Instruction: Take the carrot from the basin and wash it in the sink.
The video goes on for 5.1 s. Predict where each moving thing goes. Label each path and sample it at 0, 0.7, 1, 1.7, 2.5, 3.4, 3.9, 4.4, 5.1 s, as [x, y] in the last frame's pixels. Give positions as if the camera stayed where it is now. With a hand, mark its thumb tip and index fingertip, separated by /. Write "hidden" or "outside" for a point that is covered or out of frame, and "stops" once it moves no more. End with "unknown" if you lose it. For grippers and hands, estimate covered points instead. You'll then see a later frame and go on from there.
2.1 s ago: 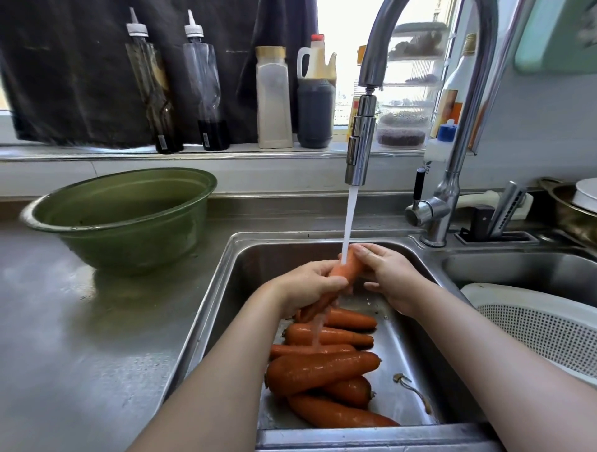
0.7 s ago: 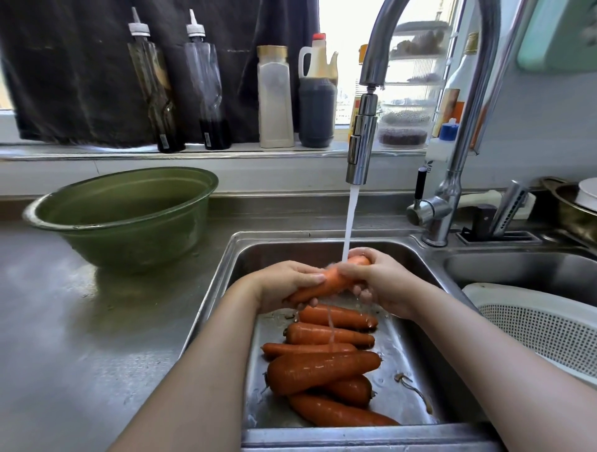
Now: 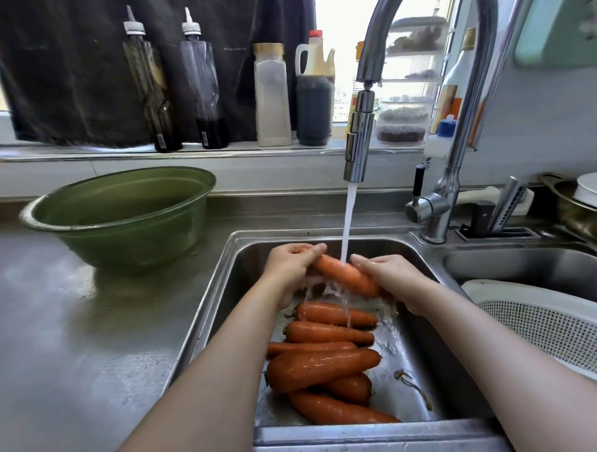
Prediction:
orange carrot: [341, 272] [359, 295] [353, 296] [334, 287] [306, 266] [319, 258] [313, 268] [314, 267] [322, 264]
left hand: [325, 248]/[319, 250] [332, 241]/[348, 244] [331, 243]/[346, 251] [336, 300]/[335, 301] [285, 238]/[284, 260] [302, 227]/[303, 247] [293, 231]/[296, 257] [293, 237]/[293, 254] [308, 239]/[305, 253]
right hand: [351, 253]/[350, 276] [337, 250]/[331, 286] [338, 267]/[323, 274] [332, 253]/[327, 254] [337, 254]/[325, 266] [335, 250]/[335, 253] [328, 268]/[329, 278] [333, 268]/[327, 278] [331, 247]/[336, 266]

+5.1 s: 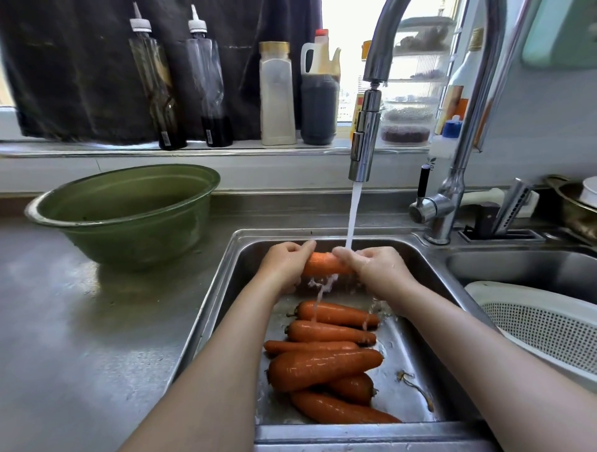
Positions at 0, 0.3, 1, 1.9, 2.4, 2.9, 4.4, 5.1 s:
left hand: [312, 238]/[308, 252] [317, 244]/[321, 253] [294, 232]/[299, 251] [319, 247]/[313, 259] [310, 238]/[301, 263] stops
right hand: [334, 246]/[339, 266] [367, 245]/[363, 272] [344, 256]/[338, 279] [342, 244]/[340, 265] [332, 249]/[335, 247] [338, 263]/[333, 263] [336, 265]/[332, 260] [334, 269]/[336, 262]

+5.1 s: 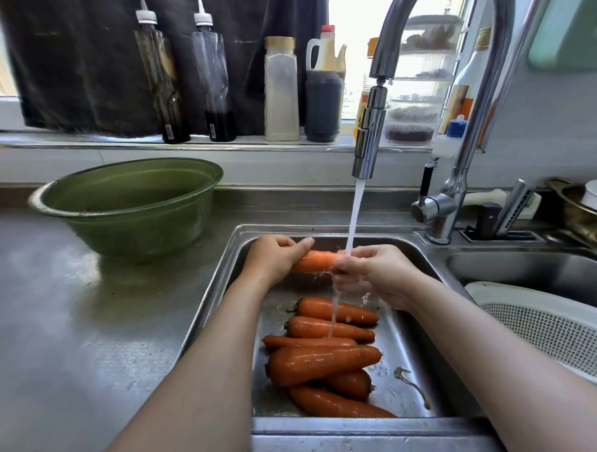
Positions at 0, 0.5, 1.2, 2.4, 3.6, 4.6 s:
orange carrot: [317, 261] [317, 262] [310, 263] [306, 267] [299, 294] [307, 272]
left hand: [312, 237]/[303, 258] [315, 238]/[306, 255] [297, 237]/[289, 265] [289, 246]/[285, 269] [317, 263]/[311, 293] [310, 242]/[294, 276]
right hand: [335, 265]/[337, 259] [335, 265]/[337, 262] [333, 247]/[332, 255] [342, 265]/[328, 264] [332, 262]/[317, 258] [340, 254]/[327, 258]

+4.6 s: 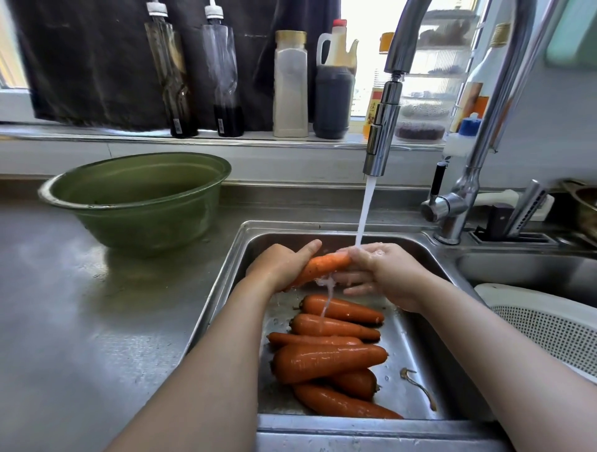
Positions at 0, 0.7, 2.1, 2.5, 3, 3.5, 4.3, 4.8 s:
orange carrot: [314, 269] [316, 275] [338, 264] [340, 266] [348, 267] [350, 272] [358, 278] [384, 269]
left hand: [317, 239]/[301, 273] [325, 243]/[314, 279] [330, 251]/[327, 254] [340, 234]/[330, 244] [346, 231]/[336, 241] [345, 232]/[340, 243] [326, 234]/[347, 236] [322, 232]/[347, 238]
right hand: [348, 252]/[335, 256] [351, 244]/[342, 254] [359, 252]/[352, 268] [338, 259]/[336, 277] [349, 242]/[344, 279] [348, 243]/[343, 289] [345, 252]/[337, 274] [381, 236]/[362, 266]

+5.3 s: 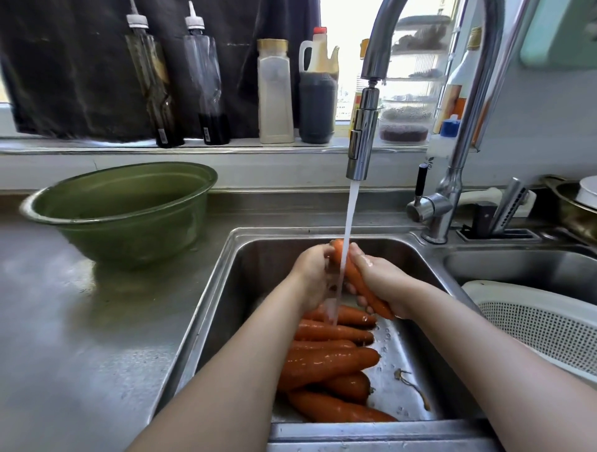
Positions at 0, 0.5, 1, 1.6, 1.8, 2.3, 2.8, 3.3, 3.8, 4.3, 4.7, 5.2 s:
orange carrot: [359, 278] [349, 292] [319, 287] [340, 276] [340, 279] [339, 278] [337, 268] [339, 274] [336, 275] [339, 275] [344, 272] [344, 276]
left hand: [337, 255]/[354, 258] [347, 242]/[354, 244] [347, 251]/[359, 270] [351, 247]/[353, 278] [349, 267]/[355, 275] [345, 266]/[356, 268] [341, 261]/[351, 264] [341, 251]/[343, 287] [340, 249]/[334, 291] [355, 264]/[347, 284] [348, 278]/[356, 278] [343, 253]/[345, 287]
right hand: [347, 242]/[340, 275] [354, 260]/[350, 267] [340, 250]/[333, 251] [355, 238]/[352, 247] [356, 236]/[356, 248] [359, 235]/[360, 248] [360, 233]/[353, 250] [358, 240]/[357, 255] [358, 232]/[349, 258] [354, 239]/[351, 267] [364, 233]/[365, 265] [354, 236]/[360, 270]

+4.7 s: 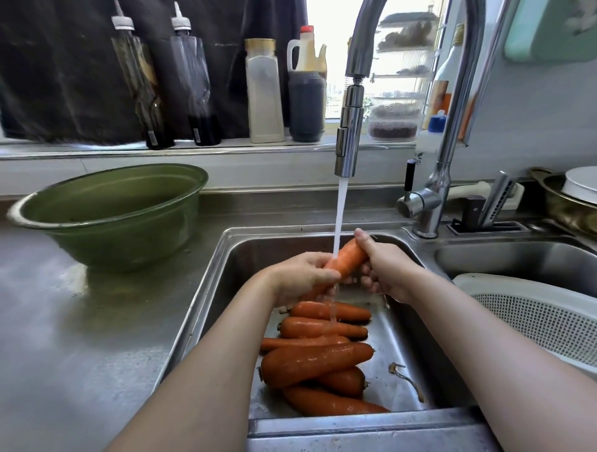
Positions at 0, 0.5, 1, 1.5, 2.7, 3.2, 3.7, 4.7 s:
orange carrot: [336, 268] [336, 272] [327, 273] [317, 284] [309, 288] [315, 280] [325, 288] [317, 289]
left hand: [340, 274]/[347, 274] [334, 249]/[337, 283] [344, 250]/[339, 270] [323, 245]/[331, 286] [342, 238]/[338, 282] [333, 258]/[336, 270] [336, 261]/[345, 270] [338, 251]/[339, 285]
right hand: [355, 229]/[356, 261] [345, 233]/[352, 266] [348, 234]/[339, 274] [340, 242]/[334, 259] [335, 243]/[322, 264] [339, 236]/[334, 260] [339, 234]/[337, 257] [335, 240]/[334, 262]

